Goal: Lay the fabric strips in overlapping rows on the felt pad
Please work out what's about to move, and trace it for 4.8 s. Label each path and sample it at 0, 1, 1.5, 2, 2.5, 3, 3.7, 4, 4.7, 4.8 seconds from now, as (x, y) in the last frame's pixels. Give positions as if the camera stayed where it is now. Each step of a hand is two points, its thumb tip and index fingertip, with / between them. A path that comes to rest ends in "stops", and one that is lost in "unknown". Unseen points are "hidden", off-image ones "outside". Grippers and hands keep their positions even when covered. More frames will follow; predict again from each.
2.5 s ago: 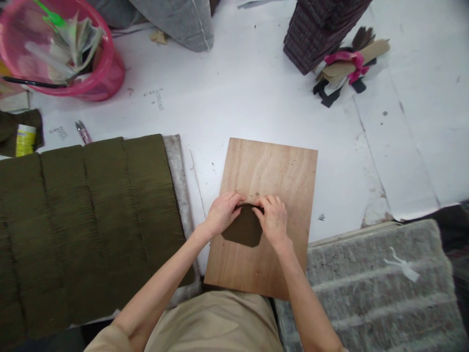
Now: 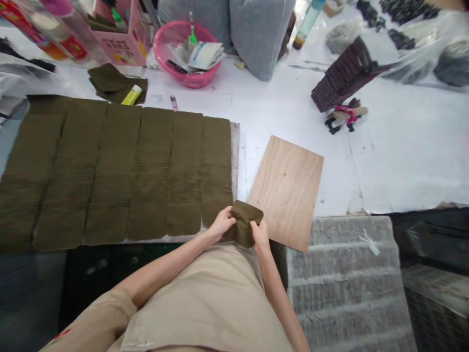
olive green fabric piece: (244, 223) (253, 220) (244, 228) (219, 213) stops
olive green fabric piece: hidden hidden (259, 205) (259, 205) (259, 205) (259, 205) (259, 205) (259, 205) (251, 211) (251, 211)
left hand: (236, 223)/(240, 212) (244, 217)/(247, 209) (239, 214)/(238, 216) (206, 206)/(201, 212) (205, 204)/(201, 210) (205, 204)/(200, 210) (206, 204)/(200, 209) (212, 206)/(211, 206) stops
right hand: (251, 221)/(249, 217) (266, 213)/(264, 215) (255, 211)/(256, 213) (229, 199)/(230, 203) (229, 198)/(230, 201) (230, 198)/(231, 201) (231, 198)/(233, 198) (239, 200)/(239, 199) (257, 207)/(257, 204) (256, 207)/(256, 206)

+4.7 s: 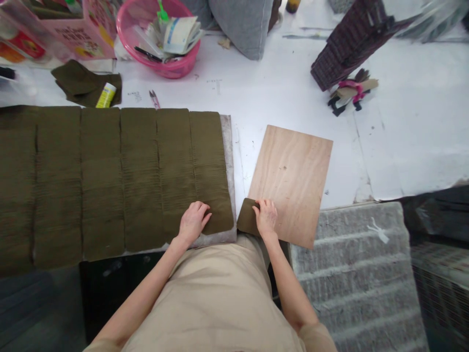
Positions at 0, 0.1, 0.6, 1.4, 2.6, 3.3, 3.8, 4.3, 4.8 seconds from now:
olive green fabric piece: (248, 217) (248, 217) (248, 218) (246, 222) (249, 218) (235, 220) (205, 226) (207, 221) (208, 219)
left hand: (210, 213)/(209, 211) (210, 213)/(209, 212) (221, 215)/(223, 215) (247, 211)/(251, 204) (247, 212)/(243, 214) (232, 215)/(237, 215) (202, 223)/(200, 233) (197, 219)/(196, 229) (198, 219)/(197, 228)
right hand: (256, 207)/(256, 204) (256, 207)/(255, 206) (254, 205)/(254, 204) (254, 209)/(253, 209) (263, 215)/(263, 212) (257, 208)/(252, 208) (224, 212)/(225, 216) (224, 207)/(227, 212) (224, 207)/(227, 211)

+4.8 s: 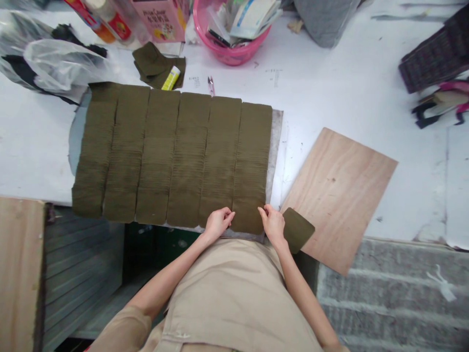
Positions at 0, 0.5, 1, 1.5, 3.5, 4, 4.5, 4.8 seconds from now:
olive green fabric piece: (298, 230) (298, 230) (298, 230) (298, 230) (234, 257) (221, 257) (221, 253) (206, 257)
left hand: (234, 213)/(230, 221) (235, 214)/(231, 221) (236, 214)/(232, 220) (236, 215)/(231, 218) (218, 270)/(230, 235) (211, 274)/(224, 227) (213, 260)/(226, 230) (199, 249)/(219, 237)
right hand: (260, 208)/(262, 212) (261, 207)/(262, 211) (261, 207)/(263, 210) (261, 206)/(263, 209) (231, 257)/(242, 255) (216, 259)/(226, 257) (221, 254)/(225, 252) (206, 260)/(209, 256)

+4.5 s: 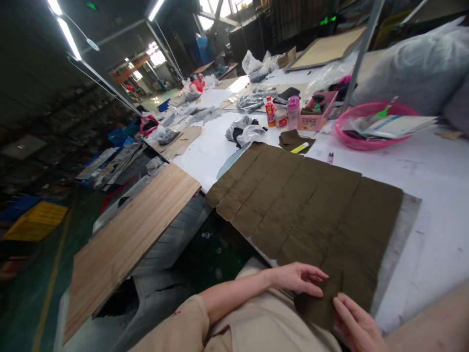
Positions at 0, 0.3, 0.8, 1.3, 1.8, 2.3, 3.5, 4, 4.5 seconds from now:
olive green fabric piece: (322, 301) (305, 291) (255, 248) (245, 239) (250, 243) (275, 248) (287, 248) stops
olive green fabric piece: hidden hidden hidden (241, 224) (233, 232) (247, 234) (231, 219) (239, 216) (241, 218)
left hand: (321, 297)/(328, 281) (310, 274)/(321, 282) (260, 233)/(268, 250) (253, 226)/(264, 232) (249, 214)/(258, 229) (246, 216)/(243, 228) (230, 208)/(232, 211) (235, 207)/(232, 211) (238, 207)/(235, 211)
right hand: (331, 298)/(327, 303) (314, 291)/(310, 292) (255, 246)/(256, 251) (242, 241)/(242, 238) (252, 246)/(249, 239) (283, 254)/(281, 257) (238, 215)/(237, 218) (251, 215)/(251, 220) (254, 217)/(254, 221)

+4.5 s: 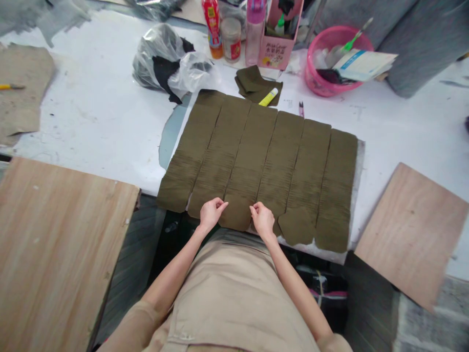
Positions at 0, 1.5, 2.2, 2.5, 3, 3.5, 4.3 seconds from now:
olive green fabric piece: (297, 226) (297, 226) (297, 226) (297, 226) (297, 226) (297, 229) (287, 231)
left hand: (227, 203)/(223, 208) (227, 201)/(223, 208) (227, 201)/(223, 207) (227, 201)/(222, 205) (240, 216)/(241, 208) (243, 216)/(242, 209) (283, 239)/(287, 216)
right hand: (252, 207)/(252, 211) (252, 206)/(253, 209) (252, 207)/(253, 210) (252, 207)/(254, 209) (253, 208)/(255, 209) (314, 227)/(315, 224) (309, 246)/(307, 246)

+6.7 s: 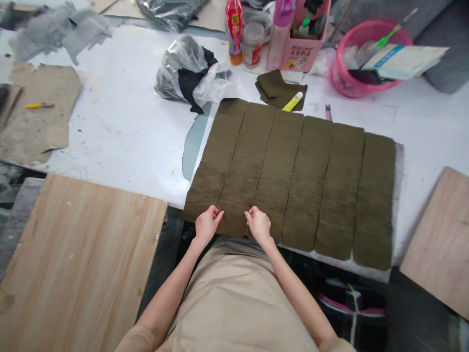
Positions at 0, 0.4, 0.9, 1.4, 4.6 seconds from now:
left hand: (222, 213)/(218, 216) (242, 207)/(247, 196) (244, 207)/(245, 192) (201, 199)/(195, 186) (250, 218)/(248, 210)
right hand: (247, 213)/(249, 217) (250, 214)/(251, 215) (253, 212)/(252, 214) (243, 213)/(242, 206) unknown

